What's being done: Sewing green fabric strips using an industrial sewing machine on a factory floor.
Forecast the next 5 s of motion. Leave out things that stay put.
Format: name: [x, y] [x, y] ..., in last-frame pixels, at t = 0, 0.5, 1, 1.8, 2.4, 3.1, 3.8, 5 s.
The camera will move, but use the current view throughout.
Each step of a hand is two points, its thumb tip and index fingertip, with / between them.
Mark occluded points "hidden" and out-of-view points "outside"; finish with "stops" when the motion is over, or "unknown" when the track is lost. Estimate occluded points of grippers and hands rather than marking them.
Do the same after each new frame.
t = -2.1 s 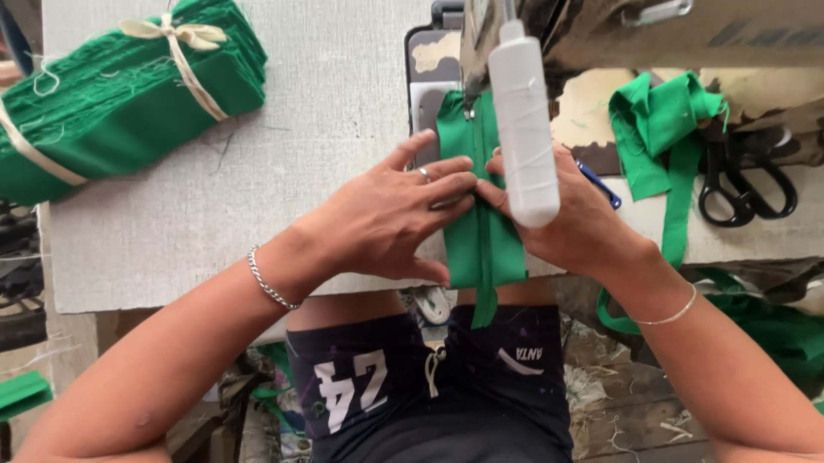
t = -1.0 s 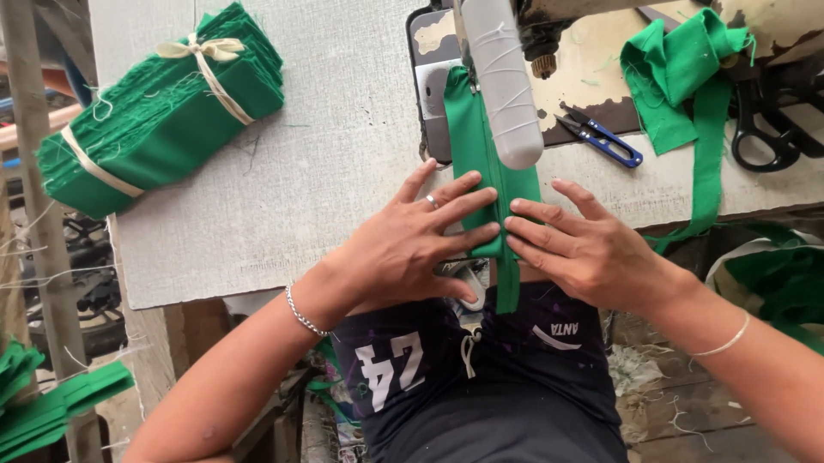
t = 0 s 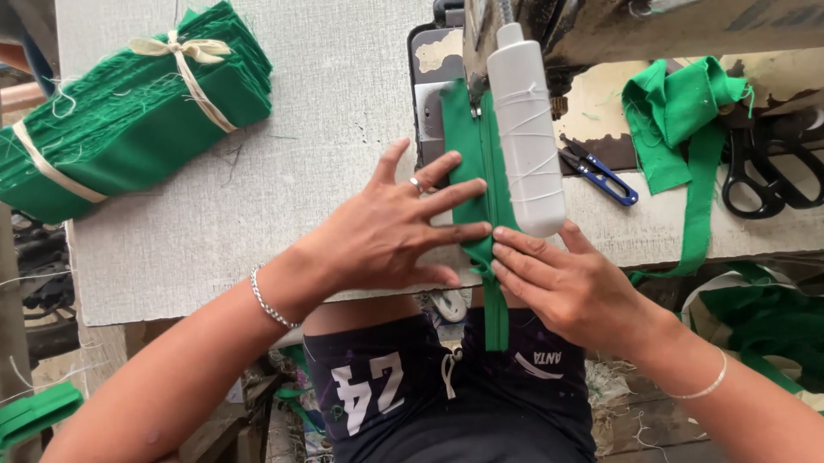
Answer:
green fabric panel with zipper: [489, 189] [474, 174] [453, 143] [462, 138] [447, 150] [501, 128] [440, 49] [450, 63]
left hand: [460, 289]/[493, 228] [456, 287]/[488, 233] [470, 272]/[484, 210] [466, 256]/[473, 217] [450, 250]/[471, 225] [451, 218]/[449, 213] [444, 141]/[455, 134] [436, 115]/[455, 116]
right hand: [504, 287]/[492, 267] [509, 264]/[497, 251] [499, 231]/[506, 228] [492, 254]/[481, 221] [492, 256]/[482, 230] [487, 220]/[482, 199] [501, 149]/[491, 144] [493, 152]/[473, 120]

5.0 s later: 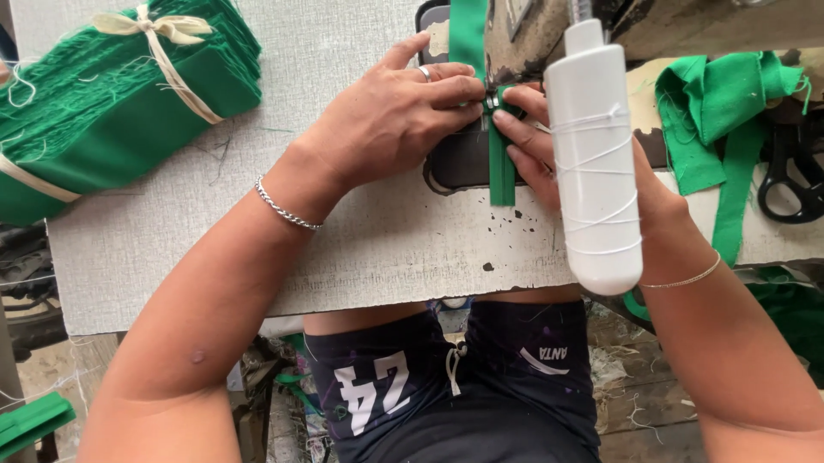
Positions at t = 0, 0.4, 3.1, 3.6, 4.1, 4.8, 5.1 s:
green fabric panel with zipper: [471, 51] [471, 44] [484, 40] [380, 56] [374, 66] [393, 81] [393, 76]
left hand: [455, 111]/[475, 112] [456, 104]/[479, 108] [463, 116]/[472, 118] [501, 183]/[496, 114] [479, 152]/[473, 109] [494, 179]/[506, 121] [493, 172]/[509, 123]

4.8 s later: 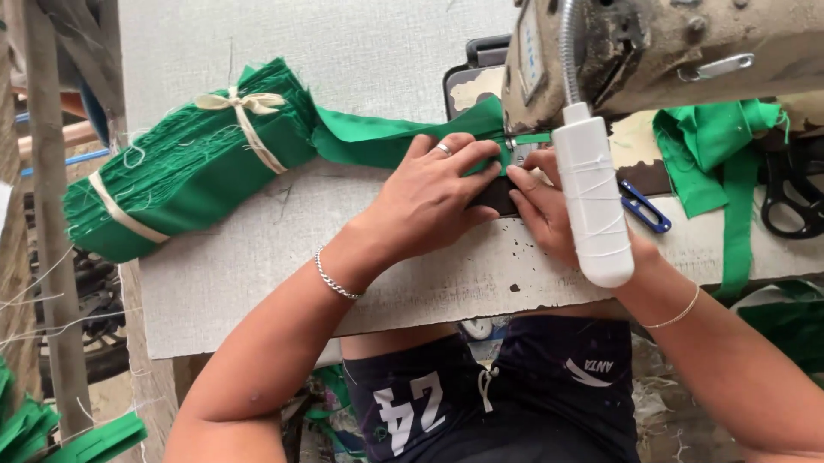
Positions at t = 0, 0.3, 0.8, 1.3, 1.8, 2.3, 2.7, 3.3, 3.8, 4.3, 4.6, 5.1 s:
green fabric panel with zipper: [402, 141] [402, 138] [402, 135] [393, 118] [304, 282] [300, 256] [385, 252] [451, 248] [433, 245] [422, 242] [444, 239] [384, 229]
blue thread snips: [641, 207] [641, 207] [641, 207] [610, 183] [467, 230] [557, 210] [643, 191] stops
left hand: [492, 217]/[499, 168] [491, 212]/[501, 171] [495, 208]/[511, 160] [493, 173]/[495, 118] [405, 290]/[376, 242] [414, 292]/[401, 255] [476, 269]/[483, 276] [462, 323]/[470, 317] [439, 254]/[440, 256] [456, 262]/[466, 236] [378, 322]/[367, 286] [387, 340]/[381, 315]
right hand: [512, 196]/[505, 168] [569, 162]/[528, 157] [524, 194]/[521, 190] [606, 202]/[629, 167] [480, 238]/[481, 233] [489, 213]/[491, 211] [523, 252]/[518, 247] [463, 301]/[457, 295] [458, 326]/[467, 264] [475, 325]/[476, 257] [495, 302]/[497, 244] [407, 240]/[410, 176]

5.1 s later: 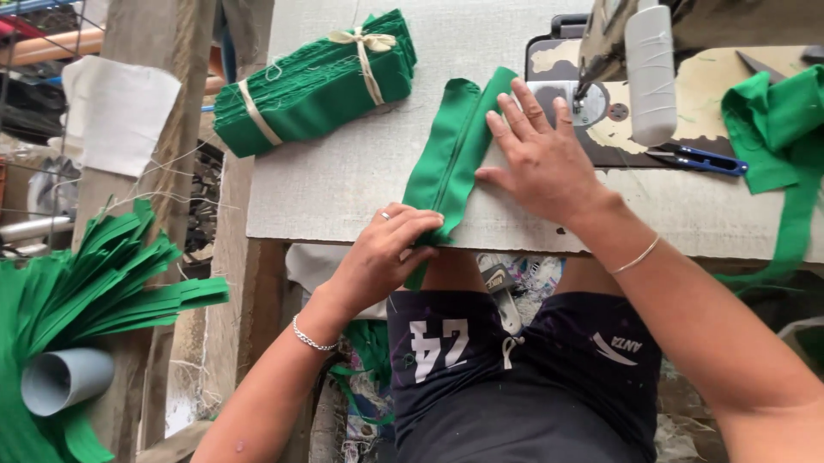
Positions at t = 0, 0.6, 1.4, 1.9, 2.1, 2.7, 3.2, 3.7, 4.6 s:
green fabric panel with zipper: [457, 154] [472, 151] [435, 201] [452, 193] [449, 194] [461, 191] [472, 190] [475, 138] [476, 144]
left hand: [439, 253]/[441, 224] [516, 205]/[519, 200] [545, 194]/[553, 163] [560, 167]/[567, 146] [558, 163]/[569, 138] [558, 156]/[566, 139] [559, 213]/[567, 191] [564, 191]/[576, 139] [560, 192]/[570, 156]
right hand: [474, 170]/[486, 119] [513, 263]/[547, 240] [551, 214]/[550, 207] [553, 201]/[560, 191] [549, 209]/[564, 193] [553, 208]/[564, 188] [559, 207]/[564, 182] [566, 164]/[575, 142] [587, 155]/[581, 129]

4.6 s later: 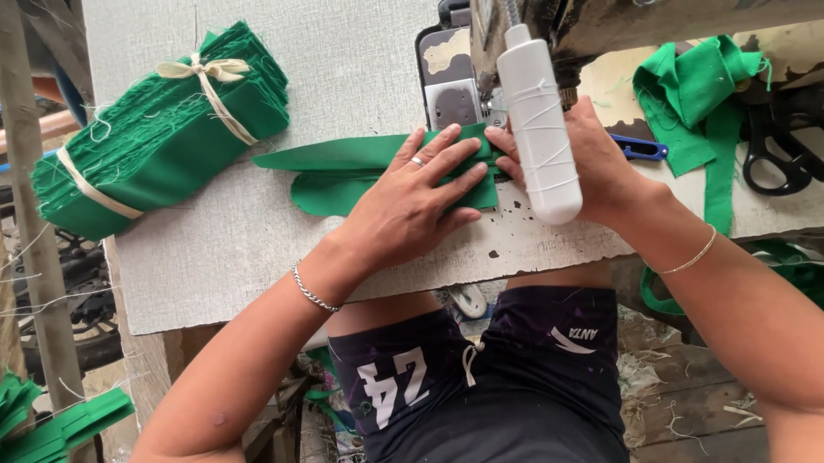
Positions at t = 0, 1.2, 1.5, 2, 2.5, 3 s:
green fabric panel with zipper: [380, 170] [379, 156] [375, 153] [375, 154] [369, 140] [369, 133]
left hand: [480, 214]/[483, 171] [484, 202]/[481, 161] [486, 197]/[481, 156] [485, 198]/[481, 149] [478, 186]/[478, 129] [474, 178]/[475, 132]
right hand: [503, 157]/[492, 129] [504, 195]/[491, 138] [503, 175]/[490, 128] [507, 161]/[489, 131] [516, 157]/[491, 138] [509, 159]/[495, 126]

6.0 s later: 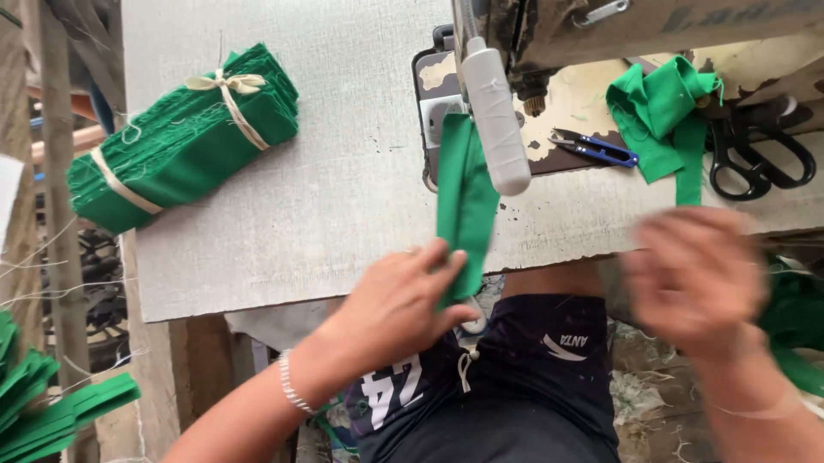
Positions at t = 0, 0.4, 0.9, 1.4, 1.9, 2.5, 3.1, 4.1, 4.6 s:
green fabric panel with zipper: [466, 206] [473, 215] [491, 220] [504, 200] [505, 143] [478, 171] [476, 163] [478, 174] [507, 149]
left hand: [466, 306]/[460, 253] [464, 223]/[476, 194] [468, 243]/[490, 211] [467, 220]/[478, 198] [482, 217]/[493, 203] [502, 252]/[490, 225] [489, 238]/[480, 226] [480, 228]/[488, 223] [492, 226]/[498, 221]
right hand: [641, 251]/[635, 232] [479, 255]/[473, 217] [520, 261]/[493, 221] [517, 233]/[490, 203] [507, 205]/[495, 192] [500, 230]/[492, 220] [490, 225]/[490, 221] [491, 219]/[490, 213] [496, 209]/[493, 205]

